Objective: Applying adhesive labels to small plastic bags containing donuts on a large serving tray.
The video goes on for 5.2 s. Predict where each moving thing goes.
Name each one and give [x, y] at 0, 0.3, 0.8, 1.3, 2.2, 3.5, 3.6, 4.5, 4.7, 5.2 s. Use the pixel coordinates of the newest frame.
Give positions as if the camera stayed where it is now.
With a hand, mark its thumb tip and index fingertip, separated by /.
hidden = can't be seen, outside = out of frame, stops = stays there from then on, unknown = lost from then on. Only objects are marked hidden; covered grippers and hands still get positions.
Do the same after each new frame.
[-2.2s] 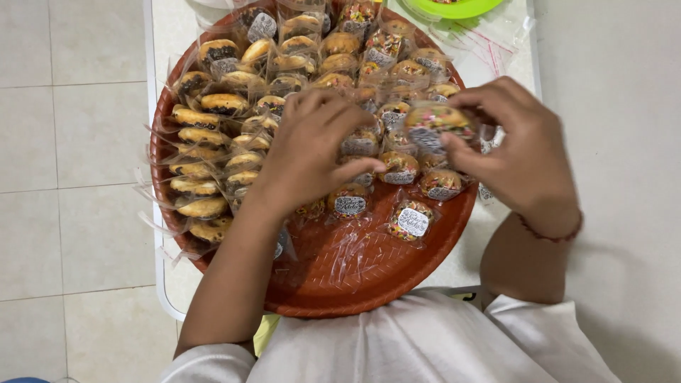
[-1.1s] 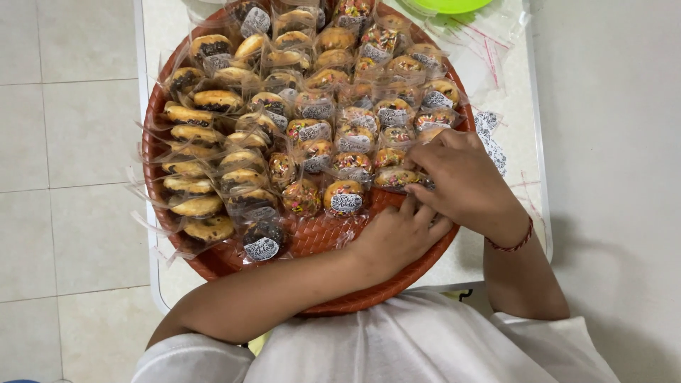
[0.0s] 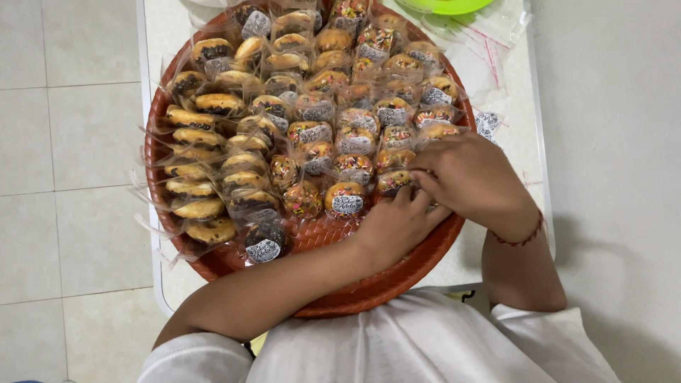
bagged sprinkle donut with label: [394, 160] [394, 160] [402, 141] [390, 138] [389, 135] [388, 144] [387, 144] [361, 124] [354, 117] [358, 120]
left hand: [419, 211]/[443, 199] [425, 209]/[446, 195] [431, 174]/[420, 157] [372, 122]/[377, 98] [362, 118]/[365, 114] [373, 123]/[367, 117] [373, 126]/[370, 123] [334, 109]/[332, 105] [324, 98]/[321, 97] [330, 102]/[329, 96]
right hand: [414, 174]/[412, 172] [436, 153]/[428, 127] [434, 144]/[442, 148] [405, 141]/[415, 141] [402, 117]/[394, 118] [383, 125]/[387, 122] [389, 125]/[388, 123] [525, 45]/[530, 42] [536, 59]/[551, 64] [363, 234]/[371, 242]

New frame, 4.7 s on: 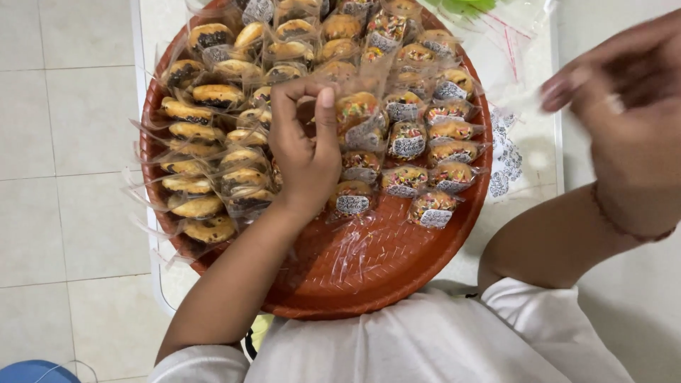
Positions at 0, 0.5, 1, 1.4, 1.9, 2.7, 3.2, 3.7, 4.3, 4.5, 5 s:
left hand: [328, 94]/[324, 92] [334, 99]/[333, 92] [335, 100]/[334, 93] [334, 98]/[333, 93] [337, 101]/[336, 95] stops
right hand: [566, 54]/[584, 60] [367, 236]/[375, 244] [380, 223]/[385, 233] [378, 231]/[379, 237] [340, 246]/[338, 244] [341, 234]/[346, 239] [345, 252]/[333, 232] [343, 238]/[337, 223] [341, 236]/[342, 233] [346, 234]/[332, 227] [354, 240]/[350, 232]

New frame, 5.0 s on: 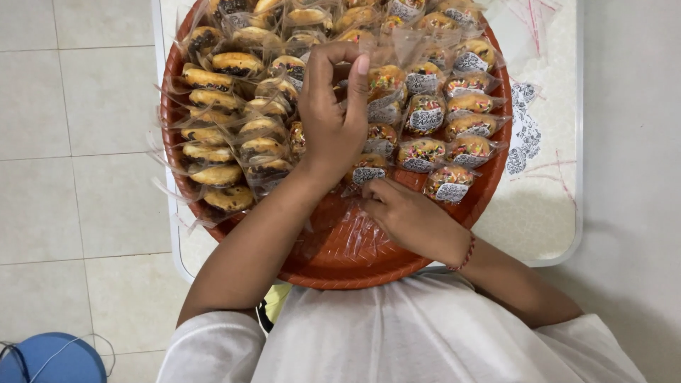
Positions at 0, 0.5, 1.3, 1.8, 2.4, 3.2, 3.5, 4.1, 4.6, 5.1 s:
bagged sprinkle donut with label: [385, 88] [384, 89] [393, 94] [407, 98] [421, 95] [418, 92] [413, 82] [411, 79] [411, 84] [431, 93]
left hand: [360, 65]/[360, 59] [359, 64]/[355, 57] [366, 67]/[364, 63] [387, 75]/[379, 61] [389, 74]/[387, 75] [391, 81]/[401, 57] [401, 108]/[397, 42] [392, 90]/[390, 46] [392, 90]/[388, 63] [407, 108]/[395, 88]
right hand: [367, 213]/[364, 205] [398, 197]/[389, 193] [440, 80]/[437, 68] [433, 86]/[436, 84] [451, 78]/[476, 70] [432, 96]/[436, 66] [416, 100]/[444, 51] [406, 96]/[433, 55] [408, 97]/[433, 69] [428, 106]/[449, 81]

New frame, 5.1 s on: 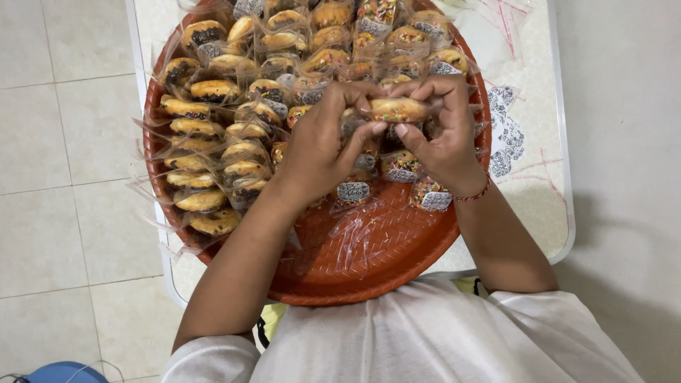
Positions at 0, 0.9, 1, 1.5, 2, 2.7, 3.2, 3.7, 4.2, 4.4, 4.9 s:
bagged sprinkle donut with label: [398, 111] [427, 90] [436, 99] [418, 130] [409, 138] [405, 143] stops
bagged sprinkle donut with label: [405, 120] [405, 120] [405, 120] [405, 120] [405, 120] [405, 120] [405, 120] [416, 118] [421, 108] [451, 100] [401, 114]
left hand: [380, 125]/[364, 107] [416, 146]/[411, 139] [428, 163]/[420, 163] [397, 165]/[401, 159] [396, 164]/[404, 154] [387, 173]/[405, 151] [388, 125]/[383, 101] [426, 156]/[409, 79] [428, 150]/[398, 60] [428, 148]/[405, 66] [397, 130]/[376, 52]
right hand: [400, 122]/[418, 96] [445, 105]/[456, 81] [445, 116]/[463, 88] [432, 145]/[431, 120] [421, 146]/[423, 131] [442, 94]/[417, 70] [436, 89]/[426, 93] [438, 106]/[425, 104] [453, 91]/[443, 85] [498, 74]/[494, 71] [434, 83]/[424, 75]

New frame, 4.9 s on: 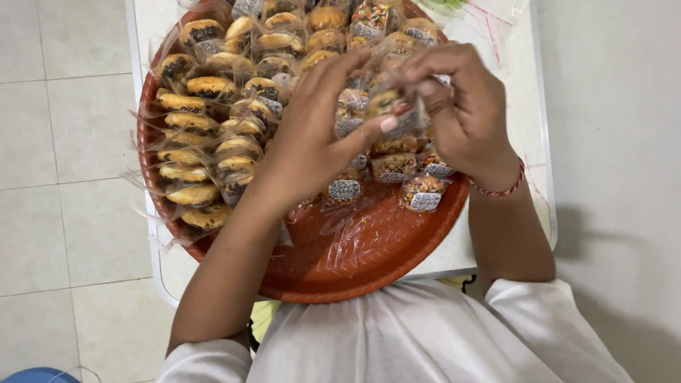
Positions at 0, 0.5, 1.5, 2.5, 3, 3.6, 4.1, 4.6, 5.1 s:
bagged sprinkle donut with label: [392, 109] [356, 101] [344, 87] [331, 105] [331, 103] [335, 103] [315, 85] [307, 82] [309, 84]
thin clear peel-off strip: hidden hidden hidden hidden hidden hidden [375, 27] [316, 200] [329, 213]
left hand: [388, 127]/[369, 51] [350, 82]/[358, 61] [344, 74]/[346, 71] [344, 84]/[335, 74] [331, 79]/[324, 70] [345, 85]/[337, 84] [298, 64]/[299, 65] [289, 59]/[288, 58] [304, 73]/[300, 71]
right hand: [423, 81]/[414, 73] [375, 62]/[366, 55] [372, 70]/[356, 70] [341, 77]/[345, 69] [333, 86]/[340, 73] [341, 75]/[347, 77] outside [348, 220]/[353, 220] [352, 210]/[364, 210]

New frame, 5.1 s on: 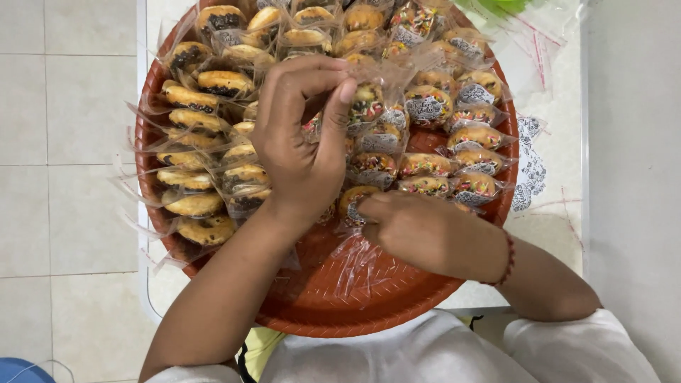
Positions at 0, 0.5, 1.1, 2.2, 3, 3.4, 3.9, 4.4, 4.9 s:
bagged sprinkle donut with label: [364, 104] [368, 110] [402, 97] [401, 85] [399, 81] [408, 71] [386, 59] [381, 70] [390, 70]
left hand: [348, 85]/[343, 82] [347, 83]/[342, 79] [376, 54]/[373, 48] [372, 67]/[349, 35] [348, 80]/[376, 42] [388, 85]/[381, 31] [376, 88]/[362, 19] [376, 91]/[360, 46] [380, 95]/[368, 62]
right hand: [370, 237]/[384, 238] [424, 194]/[398, 171] [422, 66]/[430, 52] [439, 44]/[441, 53] [440, 46]/[423, 38] [451, 48]/[435, 17] [382, 88]/[421, 10] [387, 94]/[405, 42] [394, 93]/[416, 57]

